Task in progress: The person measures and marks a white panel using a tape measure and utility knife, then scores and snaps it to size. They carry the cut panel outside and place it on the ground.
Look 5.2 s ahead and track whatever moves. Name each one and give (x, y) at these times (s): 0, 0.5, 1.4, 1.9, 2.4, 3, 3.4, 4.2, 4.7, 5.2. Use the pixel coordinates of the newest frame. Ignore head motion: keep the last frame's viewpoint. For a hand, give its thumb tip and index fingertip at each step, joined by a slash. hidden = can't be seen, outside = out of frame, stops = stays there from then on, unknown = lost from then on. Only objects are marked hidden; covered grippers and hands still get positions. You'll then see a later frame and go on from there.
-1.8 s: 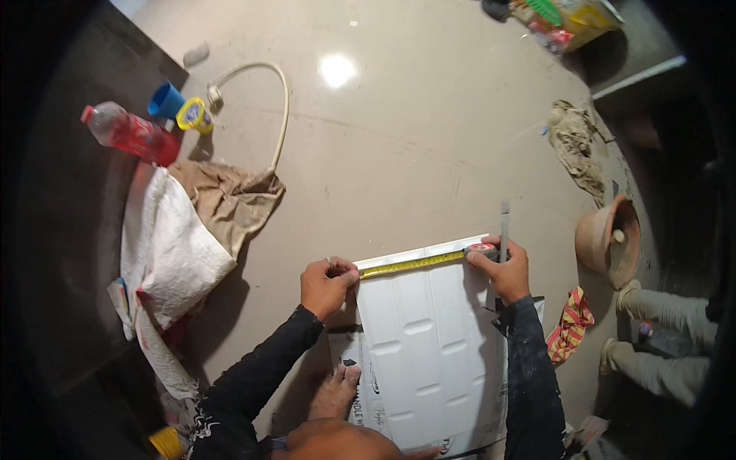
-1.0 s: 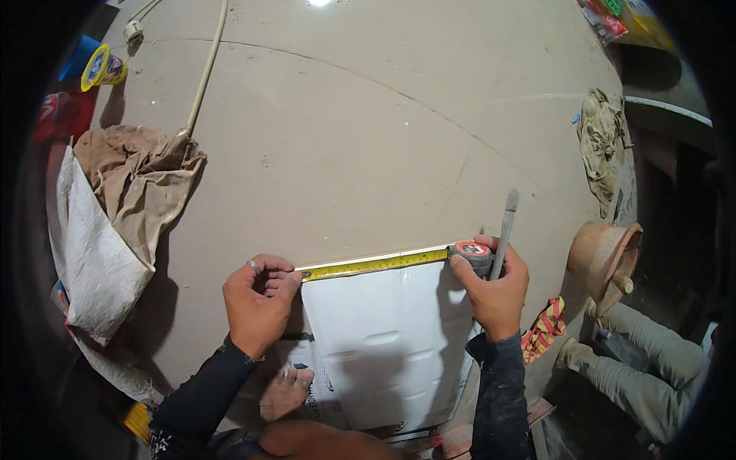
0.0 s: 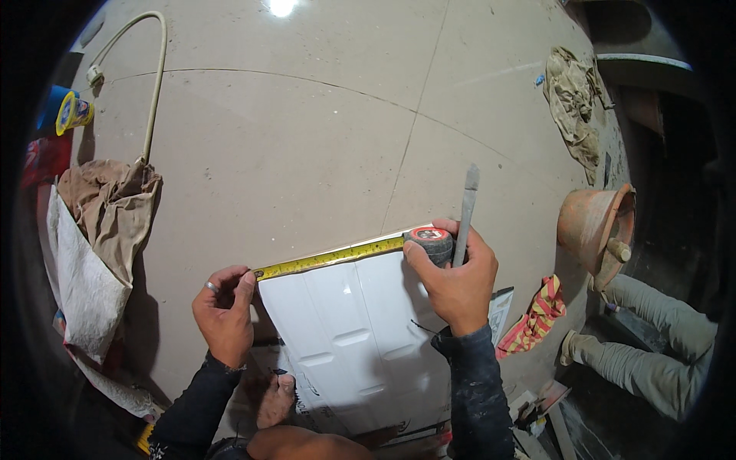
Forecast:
tape measure with yellow blade: (429, 243) (427, 240) (428, 235) (427, 235) (428, 233) (427, 234) (434, 249) (369, 396) (293, 378) (330, 417)
slim metal utility knife: (467, 215) (465, 211) (461, 207) (462, 206) (463, 206) (465, 207) (483, 230) (406, 378) (338, 379) (469, 377)
left hand: (248, 275)/(246, 271) (248, 275)/(246, 270) (245, 268)/(245, 261) (246, 267)/(246, 260) (247, 268)/(246, 260) (248, 267)/(244, 259) (223, 261)/(220, 255) (340, 376)/(347, 363) (281, 345)/(300, 353) (340, 409)/(348, 401)
right hand: (416, 247)/(437, 233) (415, 241)/(437, 230) (414, 237)/(435, 225) (415, 236)/(439, 223) (415, 236)/(437, 223) (414, 237)/(437, 221) (418, 256)/(444, 234) (372, 396)/(374, 375) (314, 398)/(314, 379) (447, 373)/(451, 351)

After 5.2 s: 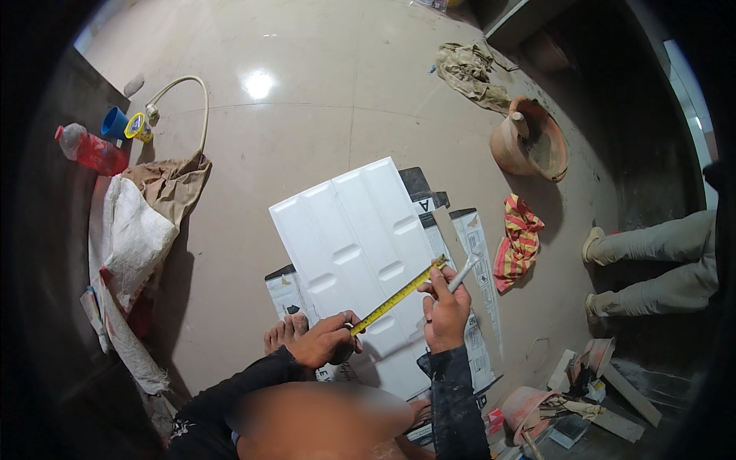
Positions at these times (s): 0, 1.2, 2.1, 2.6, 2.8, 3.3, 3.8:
tape measure with yellow blade: (342, 348) (347, 334) hidden hidden hidden hidden hidden
slim metal utility knife: (460, 276) (438, 284) (471, 312) (464, 309) (423, 318) (412, 371) (435, 389)
long beige straightedge strip: (461, 260) (461, 260) (457, 265) (444, 246) (393, 248) (364, 298) (377, 307)
left hand: (349, 336)/(358, 334) (350, 319)/(356, 310) (248, 288)/(232, 272) (329, 258)/(320, 228) (359, 198)/(352, 193) (313, 199)/(308, 210) (293, 186)/(290, 199)
right hand: (434, 270)/(435, 260) (408, 301)/(413, 289) (468, 313)/(485, 304) (455, 313)/(475, 310) (410, 322)/(436, 316) (396, 381)/(413, 365) (420, 391)/(423, 390)

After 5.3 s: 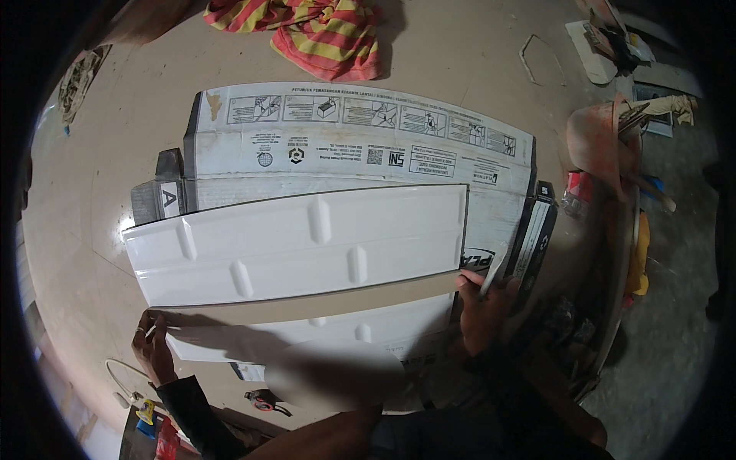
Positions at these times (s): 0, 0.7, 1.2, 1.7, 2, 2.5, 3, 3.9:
slim metal utility knife: (492, 271) (493, 260) (481, 261) hidden hidden hidden hidden hidden
long beige straightedge strip: (313, 307) (309, 307) (269, 304) (277, 296) (272, 300) stops
left hand: (158, 317)/(151, 308) (162, 320)/(153, 310) (171, 316)/(159, 309) stops
right hand: (466, 281)/(472, 275) (470, 281)/(468, 275) (476, 267)/(477, 264) (494, 264)/(496, 254) (489, 275)/(488, 259) (462, 277)/(463, 275) (359, 345)/(353, 353) (365, 349)/(366, 360)

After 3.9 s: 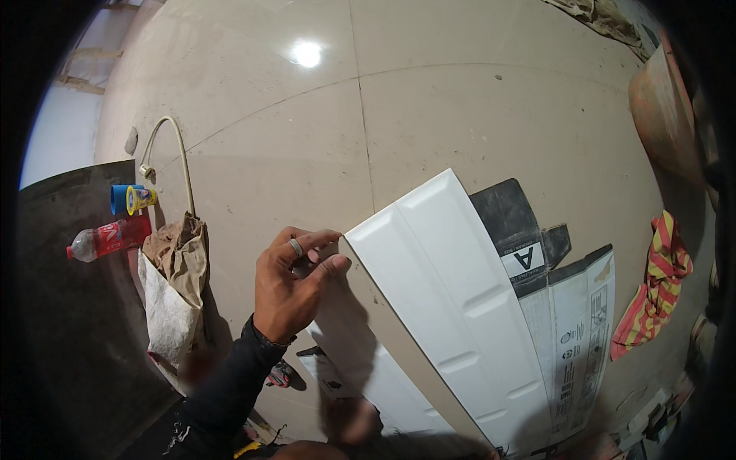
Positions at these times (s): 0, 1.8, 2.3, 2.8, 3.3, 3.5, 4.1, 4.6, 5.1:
slim metal utility knife: hidden (508, 445) (498, 447) (493, 454) (493, 457) (496, 455) (501, 457) (505, 457) (507, 456)
long beige straightedge strip: (394, 338) (420, 362) (432, 386) (433, 394) (434, 396) (435, 397) (426, 391) (411, 376) (411, 376)
left hand: (344, 263)/(338, 239) (430, 378)/(400, 330) (420, 372)/(386, 321) (411, 368)/(383, 318) (408, 369)/(381, 318) (409, 370)/(378, 320) (410, 375)/(380, 326) (423, 384)/(379, 332) (420, 390)/(379, 334)
right hand: (368, 402)/(357, 407) (486, 443)/(484, 442) (483, 442)/(483, 441) (476, 445)/(481, 446) (476, 446)/(478, 448) stops

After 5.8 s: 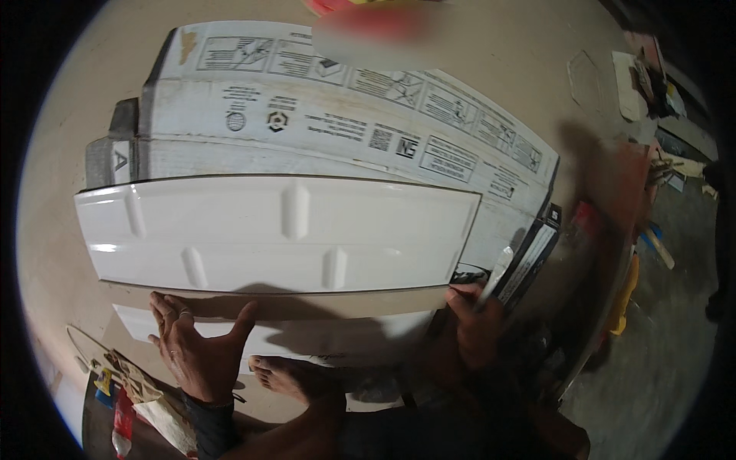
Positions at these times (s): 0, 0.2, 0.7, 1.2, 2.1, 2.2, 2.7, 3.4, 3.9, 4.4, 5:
slim metal utility knife: (496, 274) (493, 278) (492, 278) (486, 269) (414, 282) (409, 283) (272, 289) (173, 279) (147, 270) (125, 274) (112, 275)
long beige straightedge strip: (279, 306) (280, 306) (279, 306) (277, 304) (255, 297) (254, 296) (237, 300) (226, 298) (242, 290) stops
left hand: (242, 311)/(170, 302) (240, 311)/(168, 300) (239, 311)/(167, 300) (248, 308)/(174, 299) (254, 296)/(197, 318) (258, 298)/(200, 319) (263, 300)/(175, 296) (261, 288)/(189, 267) (273, 289)/(200, 263) (270, 282)/(212, 269) (269, 284)/(212, 269)
right hand: (452, 293)/(451, 294) (449, 295)/(451, 290) (447, 295)/(450, 289) (451, 293)/(454, 288) (442, 296)/(435, 283) (439, 294)/(431, 281) (297, 294)/(288, 281) (185, 280)/(198, 273) (164, 275)/(167, 262) (138, 277)/(147, 268) (123, 275)/(133, 269)

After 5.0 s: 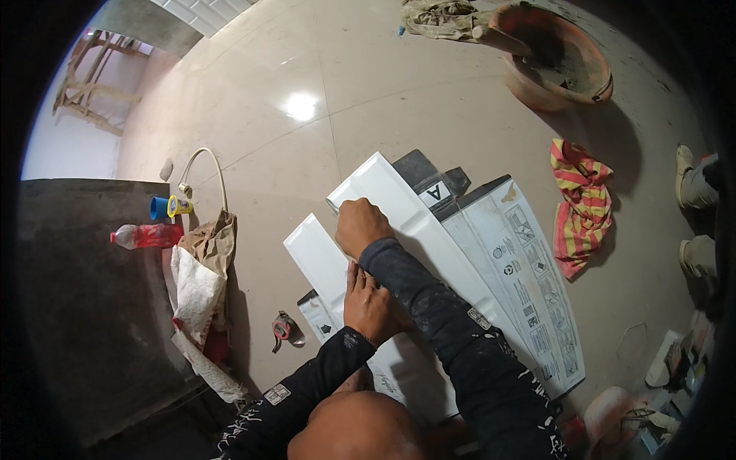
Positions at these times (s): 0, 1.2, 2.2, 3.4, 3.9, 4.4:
slim metal utility knife: (335, 207) (411, 303) (381, 237) (532, 415) (451, 374) (428, 401)
long beige straightedge strip: (393, 310) (396, 312) (397, 306) (407, 318) (411, 319) (376, 344)
left hand: (409, 319)/(387, 280) (407, 320)/(367, 263) (409, 316)/(371, 264) (407, 317)/(364, 262) (390, 302)/(379, 254) (335, 307)/(349, 305)
right hand: (345, 219)/(349, 223) (421, 318)/(428, 319) (399, 253)/(404, 255) (531, 427)/(536, 426) (446, 385)/(468, 375) (426, 411)/(441, 405)

